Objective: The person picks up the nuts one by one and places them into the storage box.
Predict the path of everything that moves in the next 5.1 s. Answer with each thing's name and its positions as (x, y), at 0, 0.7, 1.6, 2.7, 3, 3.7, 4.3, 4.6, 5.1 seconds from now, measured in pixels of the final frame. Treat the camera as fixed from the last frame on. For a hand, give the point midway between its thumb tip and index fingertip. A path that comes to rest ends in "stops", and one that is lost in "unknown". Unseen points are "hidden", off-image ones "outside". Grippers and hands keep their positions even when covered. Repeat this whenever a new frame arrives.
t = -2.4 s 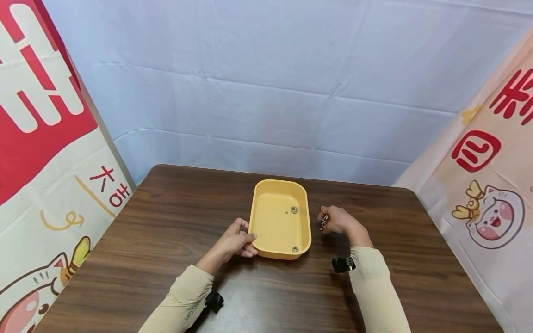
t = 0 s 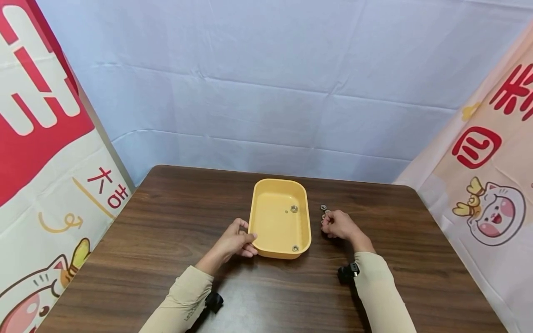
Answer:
tiny silver nut: (321, 229) (321, 226) (323, 218) (307, 202) (301, 201) (287, 212) (290, 219) stops
right hand: (330, 228) (326, 226) (327, 215) (312, 200) (306, 200) (294, 208) (294, 209) (291, 212) (286, 218)

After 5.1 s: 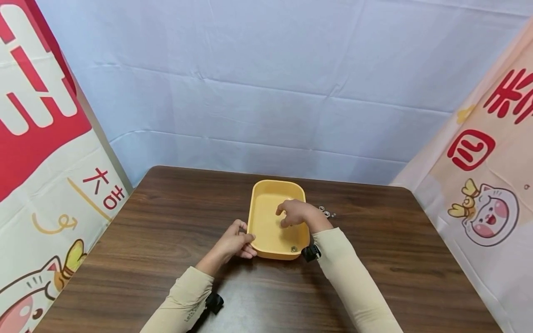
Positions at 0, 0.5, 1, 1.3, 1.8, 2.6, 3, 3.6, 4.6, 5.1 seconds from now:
right hand: (285, 219) (294, 217) (306, 215) (311, 216) (321, 219) (328, 226) (331, 225) (331, 228) (330, 221) (328, 217)

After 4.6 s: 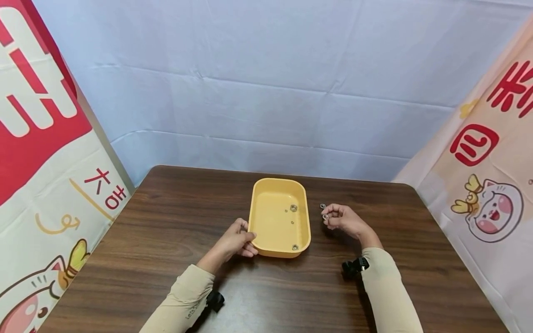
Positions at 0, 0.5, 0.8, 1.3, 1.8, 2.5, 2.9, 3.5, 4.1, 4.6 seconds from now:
medium silver hex nut: (326, 221) (323, 214) (318, 207) (308, 205) (298, 204) (286, 210) (286, 214) (285, 220) stops
right hand: (331, 219) (329, 215) (325, 209) (315, 206) (307, 205) (299, 204) (297, 209) (297, 212) (278, 213) (288, 212)

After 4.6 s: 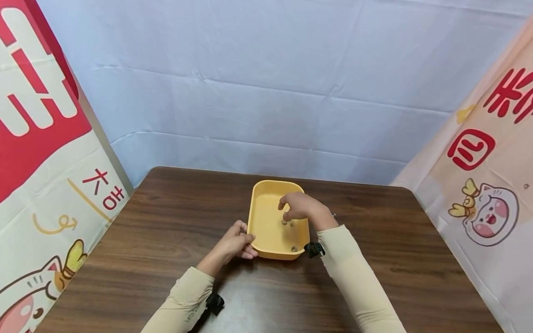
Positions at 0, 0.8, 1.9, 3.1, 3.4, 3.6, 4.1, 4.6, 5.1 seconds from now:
right hand: (287, 214) (310, 216) (327, 222) (334, 224) stops

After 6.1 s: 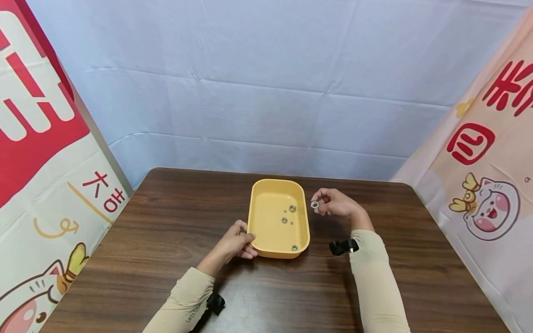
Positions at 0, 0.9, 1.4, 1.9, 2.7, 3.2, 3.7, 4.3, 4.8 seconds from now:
large silver hex nut: (315, 204) (297, 193) (285, 195) (283, 204) (290, 229) (294, 246) stops
right hand: (321, 206) (303, 195) (291, 196) (294, 201) (296, 210) (293, 213) (281, 213) (291, 208) (300, 209)

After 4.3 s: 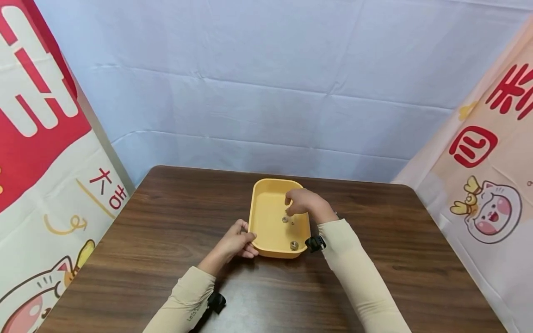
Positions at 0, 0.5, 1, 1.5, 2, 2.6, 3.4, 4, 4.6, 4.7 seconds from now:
right hand: (292, 208) (301, 209) (309, 208) (319, 210) (329, 214) (340, 217) stops

